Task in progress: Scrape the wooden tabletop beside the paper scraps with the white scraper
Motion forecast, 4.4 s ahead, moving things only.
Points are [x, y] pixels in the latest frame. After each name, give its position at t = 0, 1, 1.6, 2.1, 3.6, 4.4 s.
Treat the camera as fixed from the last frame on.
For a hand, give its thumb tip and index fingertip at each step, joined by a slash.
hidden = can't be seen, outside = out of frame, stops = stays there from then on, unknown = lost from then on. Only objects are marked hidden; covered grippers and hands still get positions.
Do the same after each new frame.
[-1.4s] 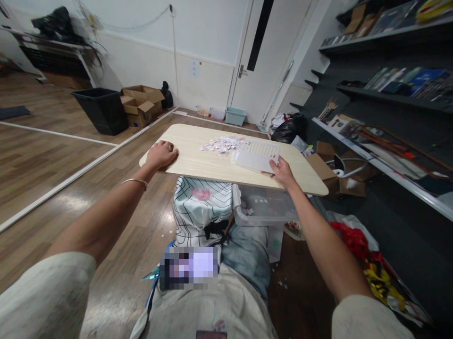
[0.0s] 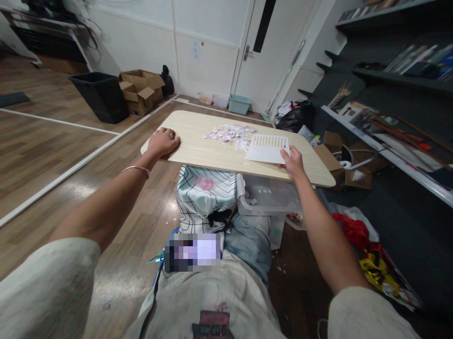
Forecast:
left hand: [178, 138]/[176, 137] [178, 137]/[176, 138] [178, 137]/[176, 137] [178, 138]/[175, 137] [178, 138]/[175, 137] [174, 244]/[173, 238]

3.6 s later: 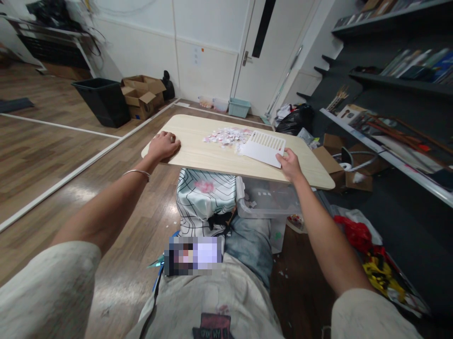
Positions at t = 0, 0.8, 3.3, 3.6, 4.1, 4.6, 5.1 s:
white slotted plastic scraper: [264, 149] [268, 153] [271, 152] [267, 153] [267, 154] [267, 157] [268, 158]
left hand: [179, 141]/[176, 140] [174, 247]/[174, 241] [185, 147]/[186, 149] stops
right hand: [274, 155]/[280, 151] [281, 156]/[283, 153] [284, 153]/[283, 152] [281, 153]/[281, 152] stops

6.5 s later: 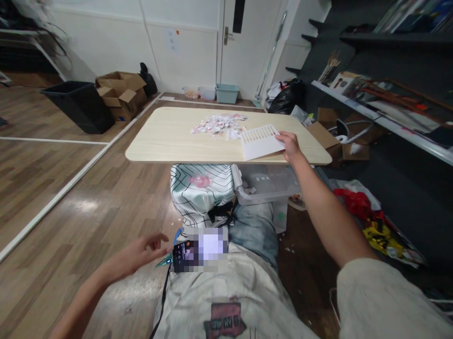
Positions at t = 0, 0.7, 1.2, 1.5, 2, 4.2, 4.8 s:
left hand: [172, 241]/[165, 244] [203, 245]/[190, 245] [196, 241]/[182, 248] [191, 247]/[181, 248] [191, 248]/[183, 244] [197, 221]/[190, 225] [192, 230]/[183, 228]

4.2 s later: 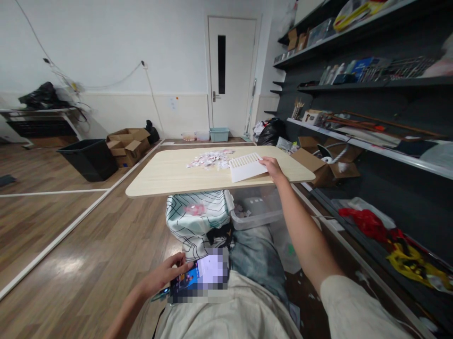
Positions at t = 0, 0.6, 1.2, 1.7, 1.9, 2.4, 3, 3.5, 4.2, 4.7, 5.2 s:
white slotted plastic scraper: [248, 167] [250, 168] [249, 170] [250, 168] [250, 168] [250, 160] [232, 162] stops
left hand: [193, 261]/[186, 269] [188, 274]/[178, 273] [188, 276]/[178, 277] [189, 262]/[183, 275] [162, 258]/[166, 254] [181, 169]/[176, 171] [159, 237]/[167, 233] [183, 305]/[191, 279] [176, 266]/[178, 267] [187, 272]/[181, 278] [202, 265]/[187, 272]
right hand: [258, 161]/[259, 162] [261, 163]/[261, 163] [260, 164]/[259, 164] [261, 164]/[260, 163] [260, 163]/[260, 163] [258, 160]/[262, 159] [241, 160]/[246, 160] [244, 161]/[247, 161] stops

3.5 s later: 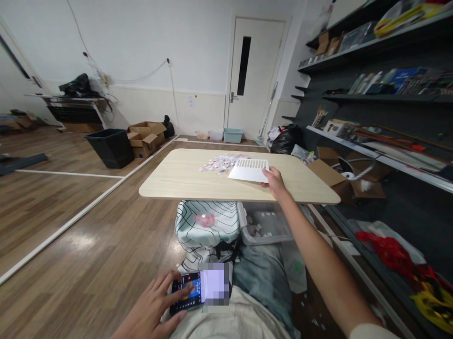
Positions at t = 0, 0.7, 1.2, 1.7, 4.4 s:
white slotted plastic scraper: [250, 169] [249, 170] [249, 171] [249, 171] [266, 175]
left hand: [182, 311]/[193, 285] [179, 269]/[181, 270] [190, 278]/[182, 281] [205, 272]/[189, 276] [189, 275]/[186, 282]
right hand: [259, 169]/[262, 169] [259, 169]/[261, 169] [260, 170]/[261, 170] [259, 169]/[261, 170] [278, 177]/[279, 176]

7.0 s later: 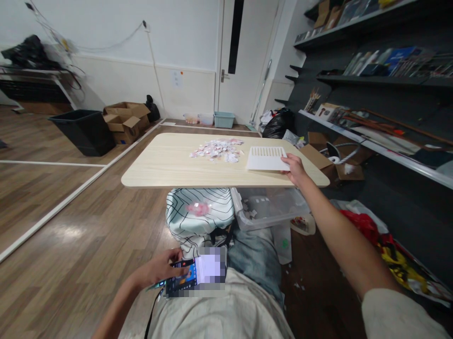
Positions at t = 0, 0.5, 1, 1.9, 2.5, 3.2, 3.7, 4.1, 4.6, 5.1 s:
white slotted plastic scraper: [268, 158] [267, 159] [266, 159] [266, 156] [263, 152] [262, 156] [263, 159] [264, 166] [261, 174] [254, 184]
right hand: [279, 158]/[280, 156] [279, 159]/[279, 157] [279, 159]/[280, 158] [276, 157]/[278, 156] [270, 158]/[276, 153] [269, 161]/[276, 156] [271, 163]/[278, 159] [272, 171]/[281, 169] [268, 180]/[277, 178] [256, 191]/[262, 185]

